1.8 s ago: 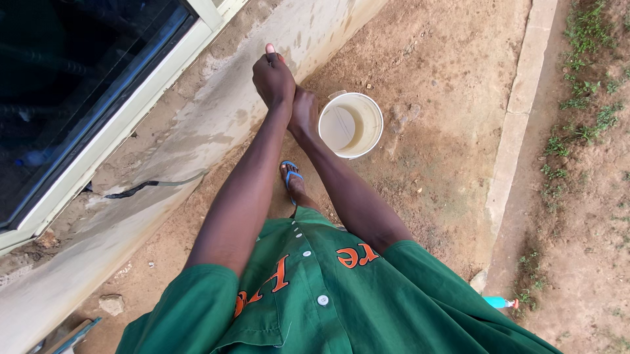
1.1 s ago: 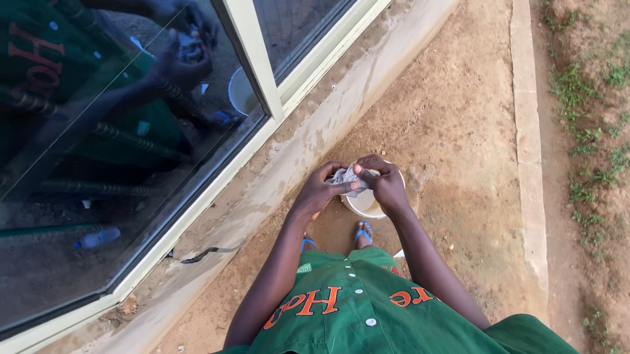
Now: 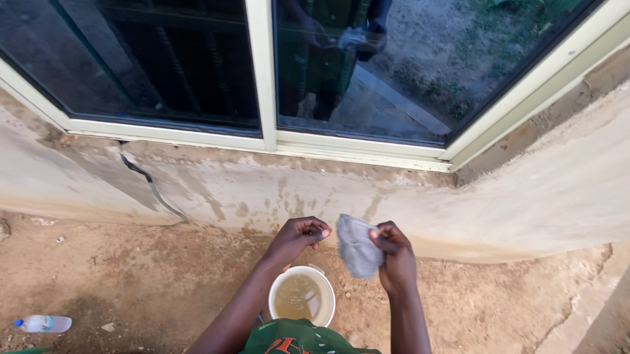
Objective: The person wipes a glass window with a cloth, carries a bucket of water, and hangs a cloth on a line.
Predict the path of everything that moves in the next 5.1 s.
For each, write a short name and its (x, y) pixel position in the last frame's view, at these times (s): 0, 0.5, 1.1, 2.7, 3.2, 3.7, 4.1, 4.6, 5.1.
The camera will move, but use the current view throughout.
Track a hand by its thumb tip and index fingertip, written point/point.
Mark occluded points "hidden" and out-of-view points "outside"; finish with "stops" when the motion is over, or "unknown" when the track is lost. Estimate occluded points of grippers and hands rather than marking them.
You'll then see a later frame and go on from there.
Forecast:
light grey cleaning cloth: (358, 247) (297, 244) (333, 211) outside outside outside outside (253, 36) (263, 111)
left hand: (329, 235)/(330, 227) (276, 233)/(283, 223) (306, 209)/(300, 199) unknown
right hand: (373, 233)/(377, 235) (305, 220)/(310, 226) (378, 135)/(374, 148) unknown

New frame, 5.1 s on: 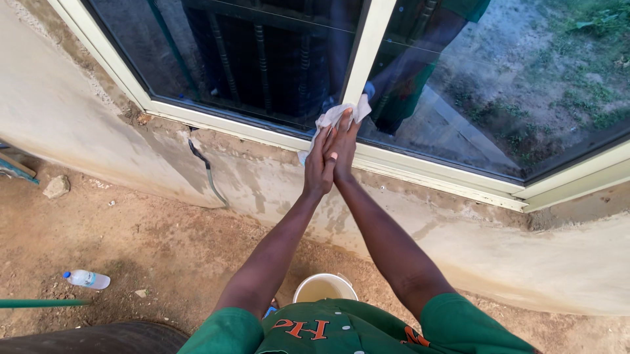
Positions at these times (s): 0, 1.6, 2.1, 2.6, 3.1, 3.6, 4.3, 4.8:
light grey cleaning cloth: (337, 120) hidden (417, 98) (497, 63) (628, 6) (512, 143) (550, 141) outside
left hand: (332, 153)/(325, 127) (349, 226)/(349, 207) (381, 201)/(381, 182) (437, 142)/(442, 115) (445, 160)/(450, 139) (361, 233)/(361, 210) (383, 232)/(385, 212) outside

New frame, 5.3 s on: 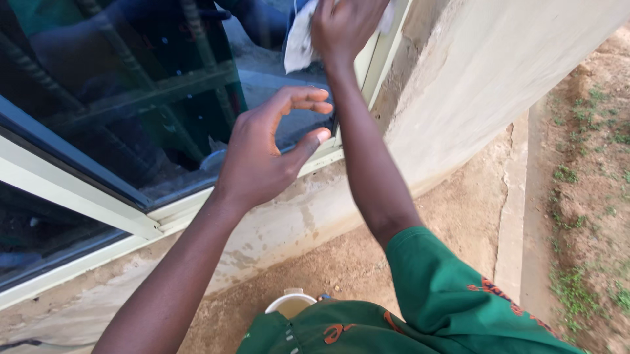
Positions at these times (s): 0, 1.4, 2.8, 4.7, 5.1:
light grey cleaning cloth: (320, 31) (153, 181) hidden hidden outside
left hand: (325, 132)/(321, 94) (121, 326)/(89, 297) unknown
right hand: (326, 8)/outside (166, 174)/(149, 176) unknown

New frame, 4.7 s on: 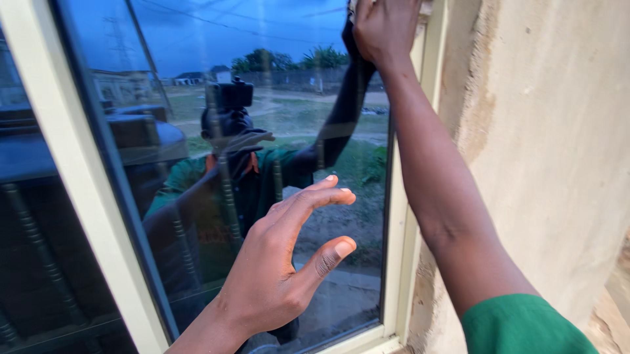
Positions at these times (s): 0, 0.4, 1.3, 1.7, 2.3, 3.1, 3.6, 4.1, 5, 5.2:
light grey cleaning cloth: (389, 8) (391, 105) hidden hidden (375, 252) (344, 337) outside outside (343, 279) (321, 314)
left hand: (350, 245)/(345, 202) (337, 260)/(334, 220) (289, 327)/(286, 259) (276, 342)/(277, 294) outside outside outside outside outside outside
right hand: outside (375, 114)/(398, 91) unknown

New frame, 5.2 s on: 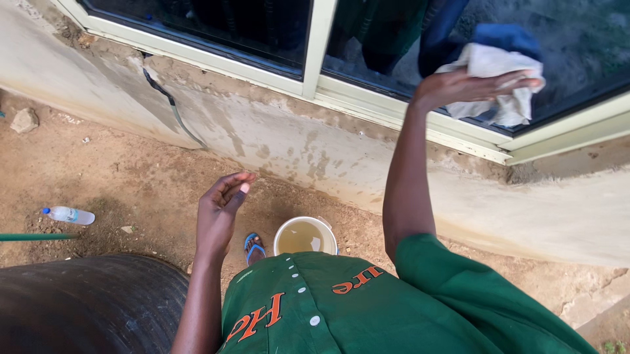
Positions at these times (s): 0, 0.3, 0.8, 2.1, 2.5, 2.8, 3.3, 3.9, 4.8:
light grey cleaning cloth: (495, 79) (373, 51) (379, 84) (410, 103) (476, 123) (623, 57) outside outside hidden
left hand: (247, 187)/(249, 174) (284, 179)/(286, 165) (286, 185)/(290, 169) (316, 175)/(322, 161) (291, 179)/(295, 165) (323, 164)/(331, 144) (398, 80)/(422, 32) unknown
right hand: (476, 66)/(523, 73) (347, 79)/(340, 41) (380, 108)/(352, 101) (409, 112)/(393, 112) (477, 136)/(466, 119) (620, 67)/outside outside outside unknown

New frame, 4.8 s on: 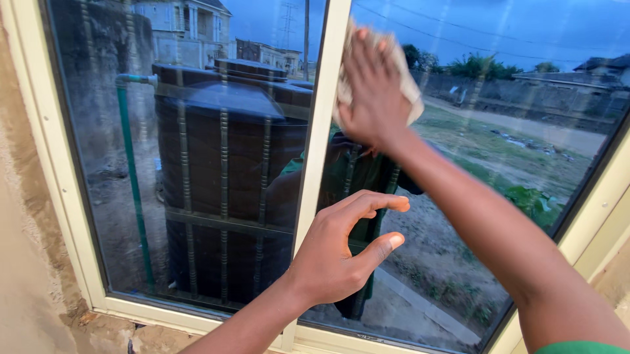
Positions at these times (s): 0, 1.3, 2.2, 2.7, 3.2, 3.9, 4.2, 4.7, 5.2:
light grey cleaning cloth: (379, 79) (319, 195) (285, 322) outside (391, 275) (454, 326) (364, 278) (487, 303) (618, 132)
left hand: (400, 239)/(406, 203) (286, 311)/(287, 273) outside/(269, 337) outside/(264, 338) outside/(269, 347) outside/(295, 341) outside/(324, 337) outside/(355, 338) (531, 296)/(530, 264)
right hand: (347, 99)/(354, 47) (295, 170)/(311, 166) (277, 321)/(298, 312) outside/(327, 342) (321, 280)/(331, 258) (400, 291)/(436, 295) (341, 297)/(352, 267) (494, 293)/(504, 314) (559, 111)/(597, 92)

